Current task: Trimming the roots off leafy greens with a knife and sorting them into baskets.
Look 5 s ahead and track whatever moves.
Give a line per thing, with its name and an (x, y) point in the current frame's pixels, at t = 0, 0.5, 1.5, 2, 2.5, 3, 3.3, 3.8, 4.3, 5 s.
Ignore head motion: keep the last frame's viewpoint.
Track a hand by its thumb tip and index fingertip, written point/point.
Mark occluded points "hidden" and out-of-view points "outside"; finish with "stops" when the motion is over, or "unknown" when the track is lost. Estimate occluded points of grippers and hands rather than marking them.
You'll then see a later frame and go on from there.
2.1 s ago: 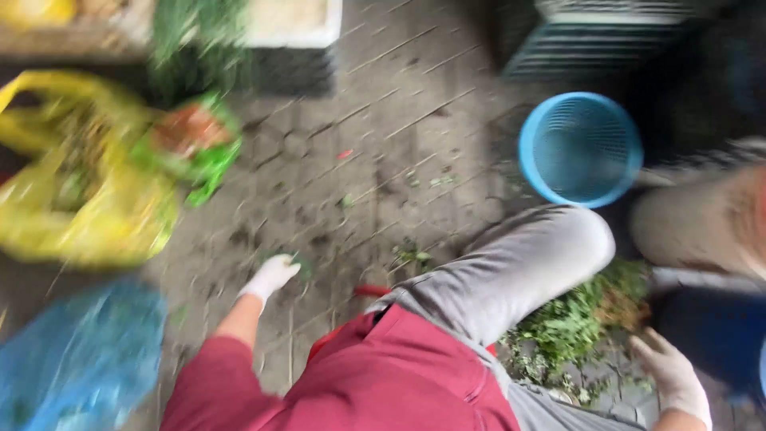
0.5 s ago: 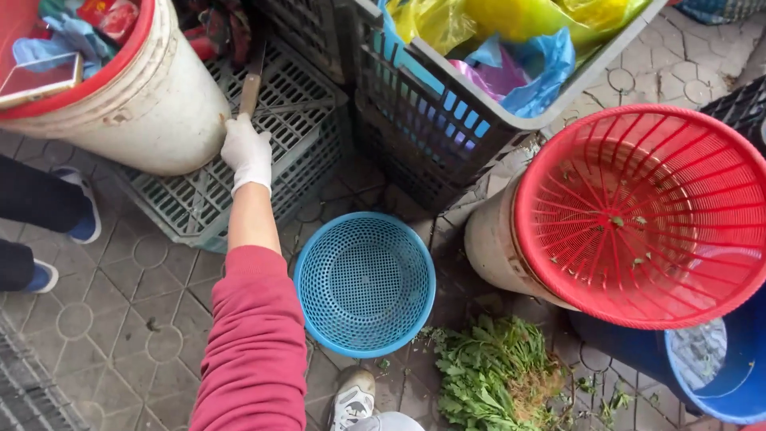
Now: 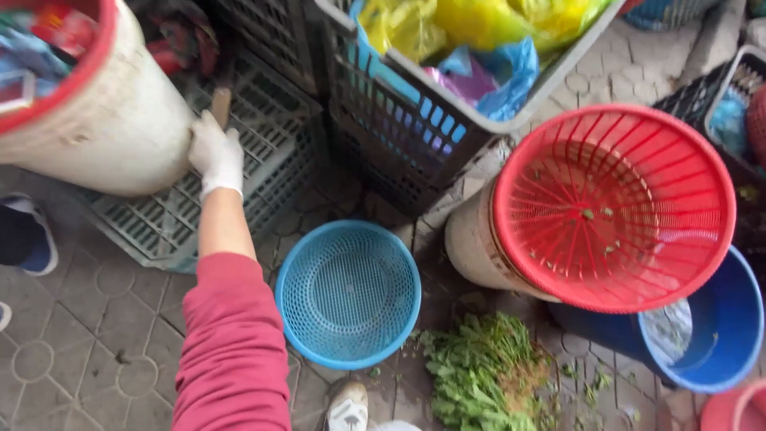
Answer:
wooden-handled knife: (223, 96) (320, 232) outside outside outside outside outside outside outside outside
pile of leafy greens with roots: (485, 374) (485, 374) (486, 403) outside stops
leafy green sprig: hidden hidden hidden hidden hidden outside outside (446, 411) (440, 406) outside
right hand: (599, 368)/(604, 345) outside outside outside outside outside outside outside outside outside

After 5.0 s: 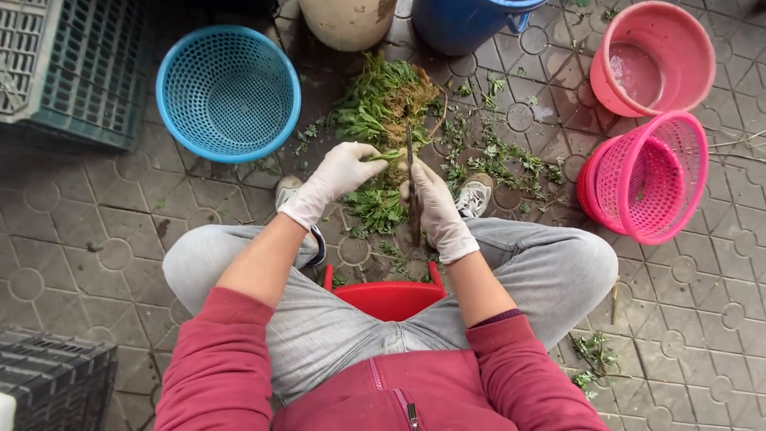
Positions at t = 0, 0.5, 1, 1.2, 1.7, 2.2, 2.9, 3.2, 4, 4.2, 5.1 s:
wooden-handled knife: (412, 186) (429, 196) (419, 188) (416, 186) (438, 180) (412, 198) (438, 210) (425, 208) (427, 175) (428, 183) (410, 202)
leafy green sprig: (387, 156) (395, 166) (249, 134) stops
leafy green sprig: hidden hidden hidden hidden (395, 164) (378, 170) (263, 119) (255, 114) stops
left hand: (388, 165)/(384, 163) (377, 162)/(374, 162) (223, 90)/(195, 65) (230, 82)/(216, 63) (393, 185)/(388, 159) (387, 191)/(384, 186) (288, 131)/(261, 93) (299, 138)/(284, 100) (365, 166)/(363, 146) (392, 173)/(392, 149) (381, 171)/(382, 159)
right hand: (414, 163)/(405, 154) (443, 146)/(433, 151) (405, 187)/(410, 187) (406, 185)/(407, 186) (424, 157)/(422, 157) (410, 173)/(401, 159) (443, 169)/(441, 174) (415, 191)/(419, 194) (401, 159)/(408, 159) (411, 151)/(414, 152) (404, 153)/(403, 155)

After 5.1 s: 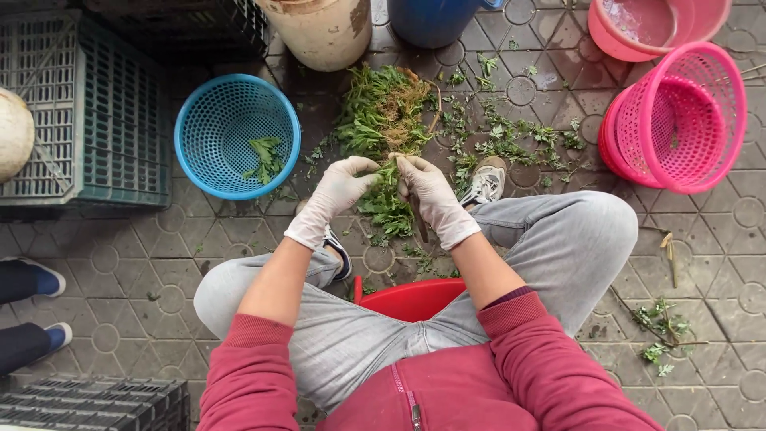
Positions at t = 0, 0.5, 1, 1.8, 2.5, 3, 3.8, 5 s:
wooden-handled knife: (414, 204) (433, 194) (422, 144) (425, 168) (442, 155) (419, 190) (229, 94) (425, 186)
leafy green sprig: (385, 175) (360, 164) (362, 178) (387, 177) (378, 179) (395, 176) (269, 117) (230, 128)
left hand: (382, 179)/(381, 167) (367, 160)/(368, 160) (364, 171)/(364, 168) (382, 180)/(382, 182) (377, 193)/(387, 196) (369, 188)/(376, 196) (398, 246)/(397, 247) (350, 191)/(341, 177)
right hand: (399, 157)/(399, 160) (443, 132)/(440, 137) (417, 139)/(419, 130) (395, 151)/(395, 156) (419, 139)/(417, 141) (390, 192)/(383, 186) (225, 119)/(228, 102) (399, 177)/(404, 173)

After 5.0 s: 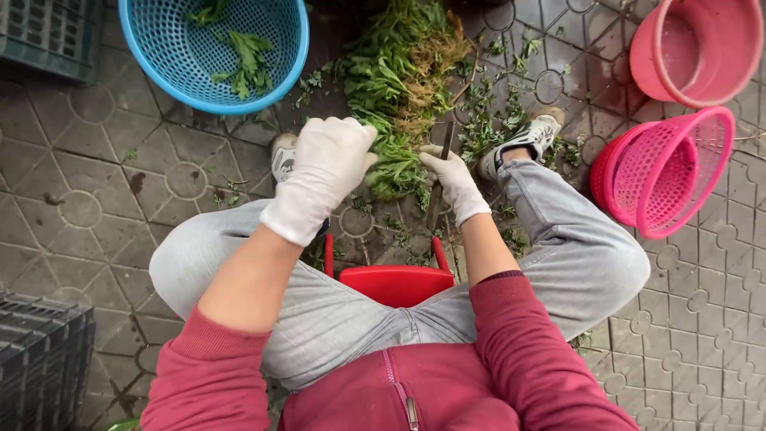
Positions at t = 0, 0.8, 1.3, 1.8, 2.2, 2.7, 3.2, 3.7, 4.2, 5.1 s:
wooden-handled knife: (440, 172) (446, 156) (437, 180) (428, 203) (448, 182) (406, 214) (413, 183) (443, 209) (423, 200) hidden
leafy green sprig: (400, 168) (409, 151) (365, 91) (405, 148) (399, 140) hidden hidden hidden hidden hidden
leafy green sprig: hidden hidden hidden hidden hidden hidden (381, 174) (404, 144) (401, 143) (431, 129)
left hand: (373, 164)/(368, 145) (413, 155)/(408, 147) (370, 98)/(365, 96) (406, 157)/(401, 148) (389, 149)/(388, 145) (313, 85)/(290, 45) (369, 127)/(361, 109) (394, 154)/(390, 143) (398, 162)/(398, 159) (419, 138)/(413, 127)
right hand: (417, 154)/(420, 150) (416, 147)/(425, 136) (413, 162)/(412, 168) (419, 152)/(413, 138) (473, 136)/(458, 137) (365, 202)/(372, 198) (387, 187)/(392, 182) (446, 154)/(429, 147) (415, 152)/(409, 138) (435, 142)/(420, 140)

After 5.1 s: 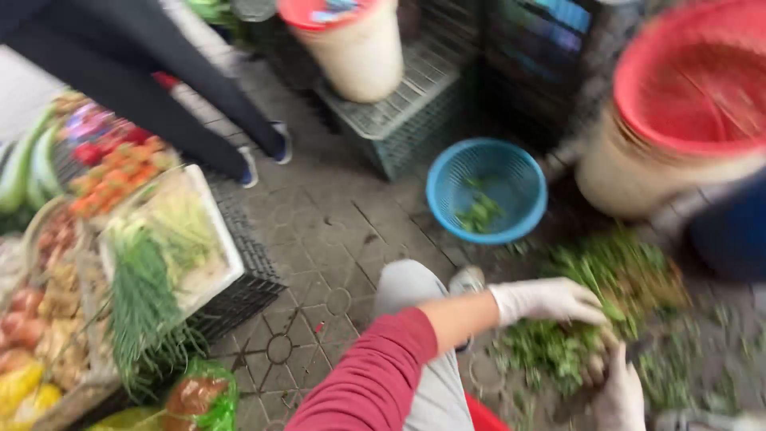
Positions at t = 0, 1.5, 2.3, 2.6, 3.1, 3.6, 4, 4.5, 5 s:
wooden-handled knife: hidden (587, 351) (590, 360) (543, 311) (591, 355) (587, 354) (577, 350) (522, 318) (552, 337)
leafy green sprig: (613, 311) (585, 308) hidden hidden hidden hidden hidden hidden hidden
leafy green sprig: hidden hidden hidden hidden (558, 326) (588, 309) (581, 309) hidden hidden
left hand: (599, 310)/(594, 304) (580, 312)/(583, 309) (496, 185)/(488, 165) (494, 165)/(489, 156) (573, 282)/(563, 272) (581, 314)/(582, 307) (580, 316)/(579, 310) unknown
right hand: (612, 326)/(596, 319) (615, 325)/(598, 312) (580, 355)/(584, 356) (533, 312)/(536, 317) (575, 325)/(576, 329) (614, 323)/(596, 310) (589, 322)/(589, 312) (524, 323)/(529, 311) (540, 315)/(537, 307)

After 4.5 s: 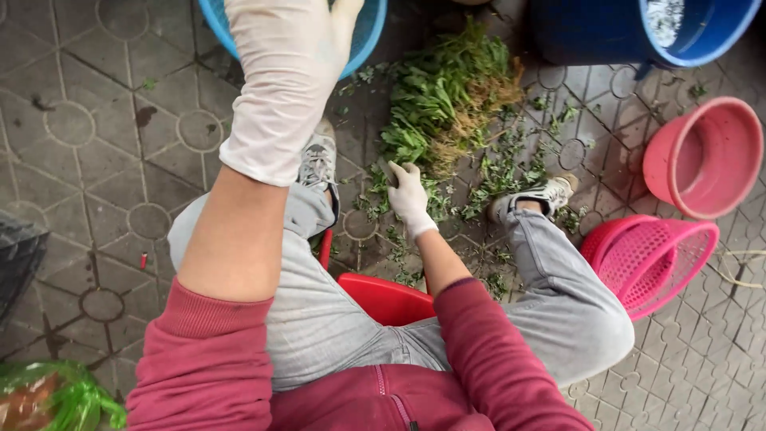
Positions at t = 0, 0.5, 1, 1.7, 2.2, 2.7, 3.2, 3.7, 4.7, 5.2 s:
wooden-handled knife: (390, 175) (428, 199) (487, 234) (477, 225) (386, 189) (454, 224) (507, 214) (466, 234) (455, 207) (452, 199)
leafy green sprig: hidden (400, 177) (464, 175) (467, 186) hidden hidden hidden hidden hidden hidden
leafy green sprig: hidden hidden hidden hidden hidden (426, 185) (470, 189) (466, 175) hidden hidden
right hand: (393, 180)/(395, 163) (414, 181)/(408, 168) (521, 210)/(480, 183) (520, 187)/(500, 180) (386, 197)/(390, 174) (435, 190)/(444, 182) (479, 196)/(492, 182) (483, 194)/(481, 165) (449, 214)/(455, 205) (449, 203)/(447, 198)

